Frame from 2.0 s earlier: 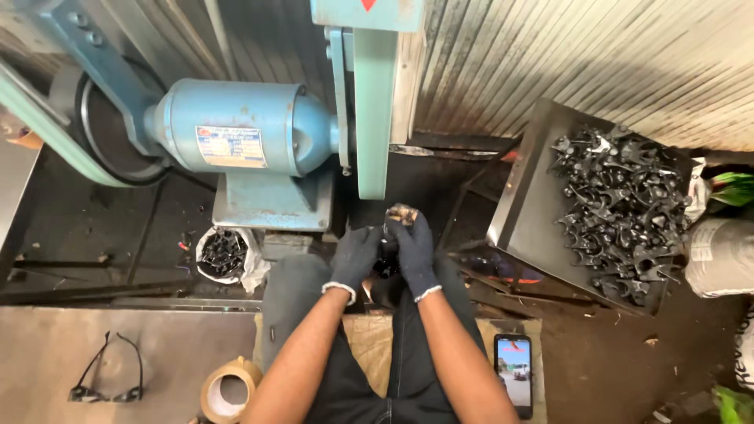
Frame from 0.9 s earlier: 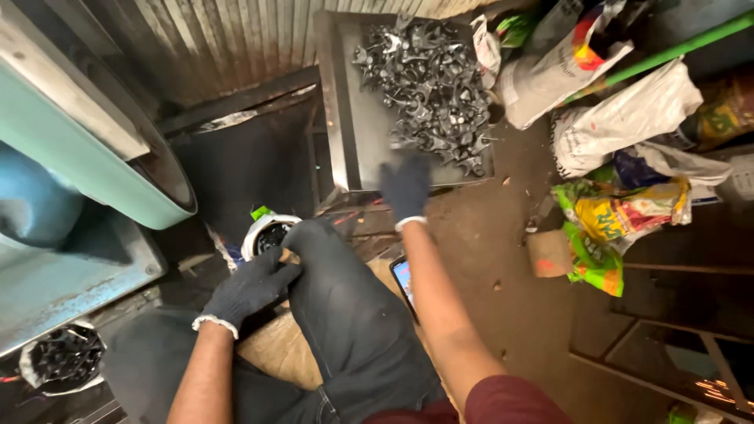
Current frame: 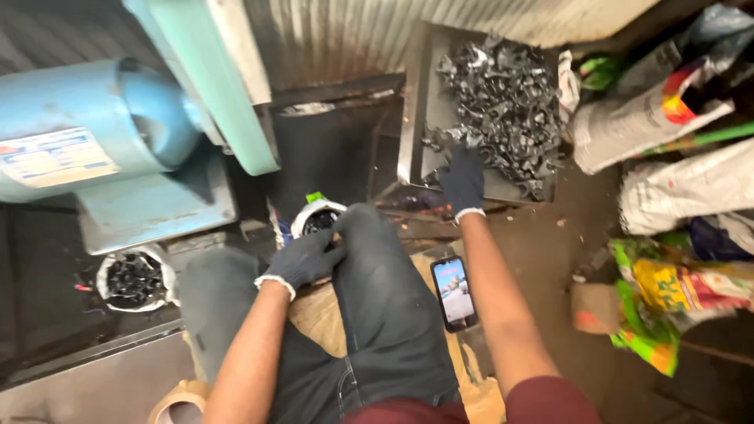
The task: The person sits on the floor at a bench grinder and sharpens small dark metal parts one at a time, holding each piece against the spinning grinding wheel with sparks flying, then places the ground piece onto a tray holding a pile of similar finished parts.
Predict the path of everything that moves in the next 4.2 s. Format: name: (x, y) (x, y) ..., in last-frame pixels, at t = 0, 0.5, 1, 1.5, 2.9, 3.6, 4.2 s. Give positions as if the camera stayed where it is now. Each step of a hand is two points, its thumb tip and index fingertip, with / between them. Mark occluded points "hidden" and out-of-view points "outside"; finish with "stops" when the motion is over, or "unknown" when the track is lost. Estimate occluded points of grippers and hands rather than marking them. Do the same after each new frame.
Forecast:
dark forked metal part: (445, 146) (423, 153) (322, 220) (316, 218) (279, 185) (292, 199) (281, 190)
left hand: (343, 250)/(336, 243) (342, 241)/(337, 226) (322, 237)/(312, 228) (306, 234)/(293, 214) (273, 189)/(273, 193) (285, 197)/(282, 206) (275, 191)/(277, 200)
right hand: (440, 167)/(452, 143) (427, 160)/(433, 134) (325, 229)/(329, 213) (322, 226)/(315, 219) (291, 188)/(285, 182) (299, 204)/(300, 197) (297, 198)/(294, 195)

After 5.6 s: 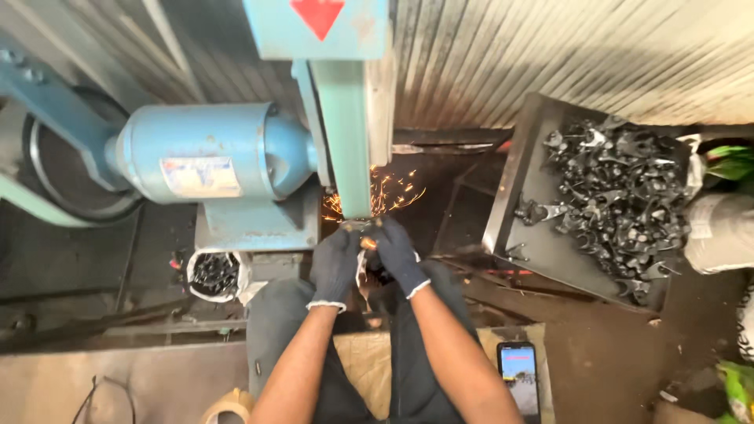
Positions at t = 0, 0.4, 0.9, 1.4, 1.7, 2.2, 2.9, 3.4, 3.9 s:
dark forked metal part: (364, 225) (375, 223) (373, 239) (374, 250) (366, 228) (373, 241) (374, 248) (372, 230) (381, 226)
left hand: (363, 236)/(358, 232) (368, 229)/(365, 237) (368, 244)/(367, 246) (364, 255)/(374, 260) (355, 234)/(361, 245) (367, 243)/(359, 238) (364, 246)/(372, 253) (360, 237)/(366, 241) (374, 234)/(378, 235)
right hand: (377, 227)/(372, 217) (383, 220)/(381, 222) (377, 258)/(381, 234) (371, 277)/(362, 245) (361, 238)/(352, 231) (369, 252)/(367, 227) (369, 267)/(359, 243) (364, 247)/(357, 230) (386, 217)/(386, 204)

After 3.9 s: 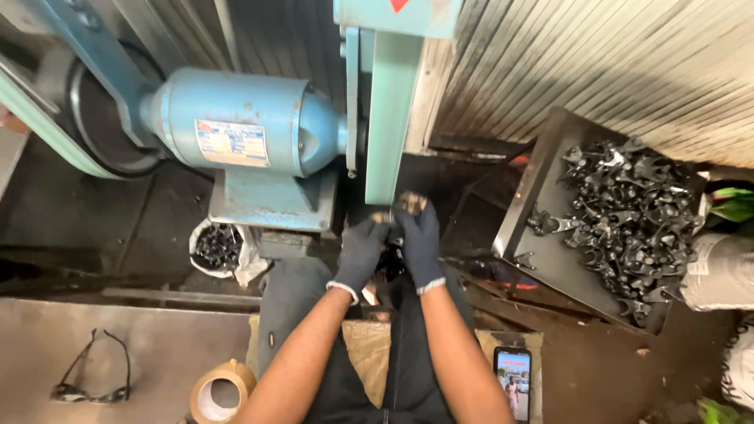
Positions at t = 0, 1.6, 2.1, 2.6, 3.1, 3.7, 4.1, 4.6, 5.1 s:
dark forked metal part: (395, 219) (407, 276) (399, 273) (403, 278) (411, 283) (416, 283) (420, 294) (412, 278) (409, 279)
left hand: (387, 226)/(390, 228) (401, 261)/(412, 276) (392, 266)/(399, 262) (394, 279)/(400, 259) (403, 285)/(412, 264) (411, 292)/(414, 266) (412, 302)/(417, 278) (405, 287)/(406, 264) (400, 284)/(402, 262)
right hand: (401, 210)/(402, 198) (413, 278)/(420, 257) (547, 376)/(556, 357) (546, 317)/(560, 307) (543, 399)/(551, 382) (472, 299)/(475, 284) (423, 300)/(421, 298) (496, 329)/(513, 310) (513, 337)/(542, 329)

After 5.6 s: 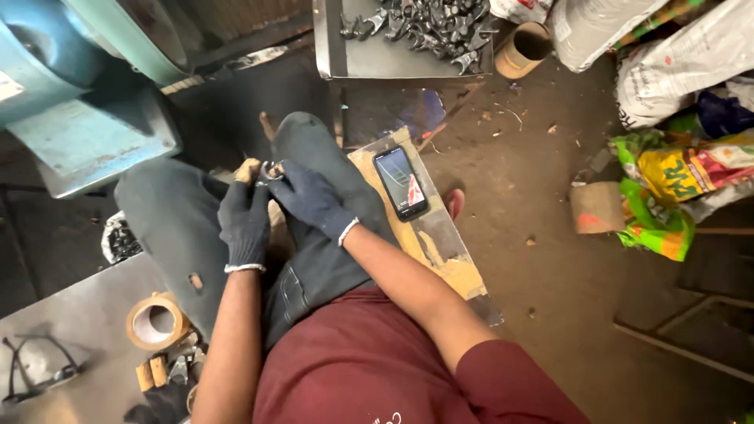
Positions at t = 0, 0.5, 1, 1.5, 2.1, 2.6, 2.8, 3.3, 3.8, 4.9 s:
dark forked metal part: (271, 172) (274, 177) (293, 175) (262, 181) (222, 118) (223, 128) (228, 109) (216, 116) (246, 101) (228, 114)
left hand: (262, 184)/(251, 164) (270, 192)/(260, 181) (287, 187)/(282, 160) (257, 194)/(247, 177) (217, 135)/(211, 146) (207, 135)/(209, 138) (222, 113)/(228, 124) (203, 123)/(209, 130) (236, 110)/(234, 121) (220, 121)/(222, 133)
right hand: (270, 180)/(277, 173) (278, 183)/(279, 180) (297, 181)/(300, 177) (270, 187)/(270, 183) (242, 136)/(240, 141) (235, 131)/(231, 133) (241, 109)/(239, 107) (225, 123)/(223, 129) (250, 102)/(248, 94) (236, 122)/(236, 116)

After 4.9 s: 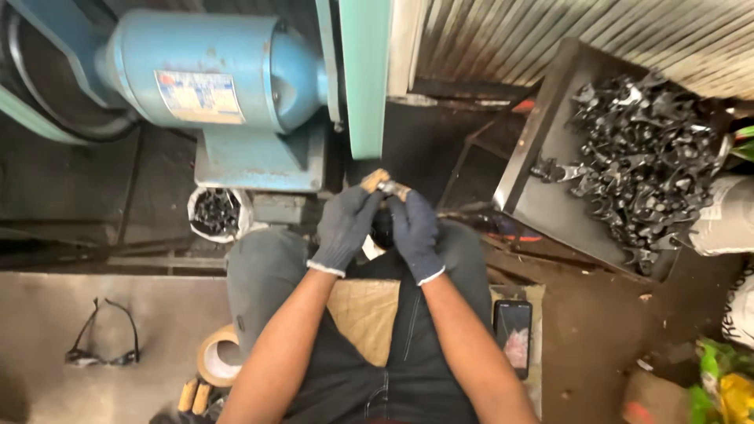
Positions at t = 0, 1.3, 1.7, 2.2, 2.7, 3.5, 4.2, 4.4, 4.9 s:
dark forked metal part: (388, 187) (356, 170) (383, 167) (377, 188) (366, 170) (396, 167) (384, 202) (371, 186) (387, 185)
left hand: (380, 194)/(371, 198) (354, 175)/(351, 171) (381, 177)/(374, 185) (359, 189)/(358, 184) (358, 176)/(354, 183) (392, 175)/(392, 176) (375, 201)/(381, 204) (360, 184)/(360, 187) (376, 187)/(379, 191)
right hand: (391, 198)/(392, 189) (365, 181)/(364, 183) (392, 176)/(390, 180) (383, 194)/(378, 193) (375, 175)/(371, 175) (409, 171)/(403, 171) (383, 221)/(375, 191) (366, 191)/(360, 179) (382, 201)/(375, 177)

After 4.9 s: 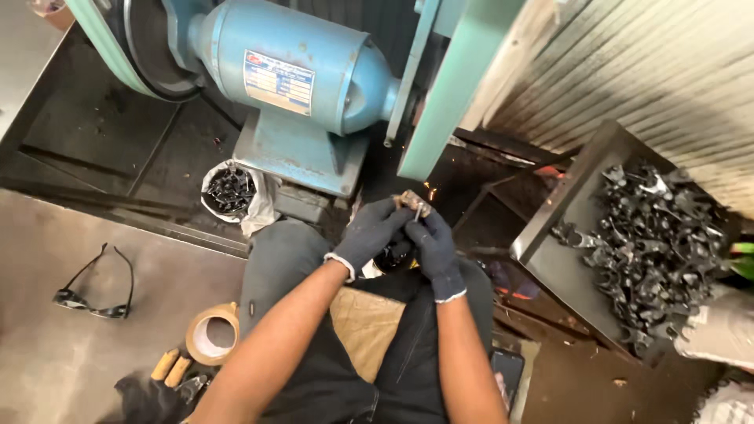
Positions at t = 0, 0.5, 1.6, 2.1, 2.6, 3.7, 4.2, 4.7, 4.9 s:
dark forked metal part: (416, 210) (407, 192) (415, 211) (421, 195) hidden hidden hidden hidden hidden
dark forked metal part: (587, 240) (587, 240) (587, 240) (587, 240) (589, 250) (413, 260) (414, 214) (398, 193) (418, 194)
left hand: (406, 209)/(406, 213) (400, 193)/(392, 194) (409, 213)/(405, 218) (416, 205)/(426, 201) (414, 250)/(402, 241) (405, 271)/(405, 264) (396, 226)/(383, 213) (385, 199)/(379, 195) (414, 202)/(404, 207)
right hand: (408, 224)/(406, 199) (400, 203)/(397, 184) (422, 215)/(433, 196) (436, 178)/(433, 172) (568, 264)/(587, 247) (401, 254)/(417, 240) (411, 228)/(405, 219) (399, 206)/(396, 201) (427, 207)/(424, 201)

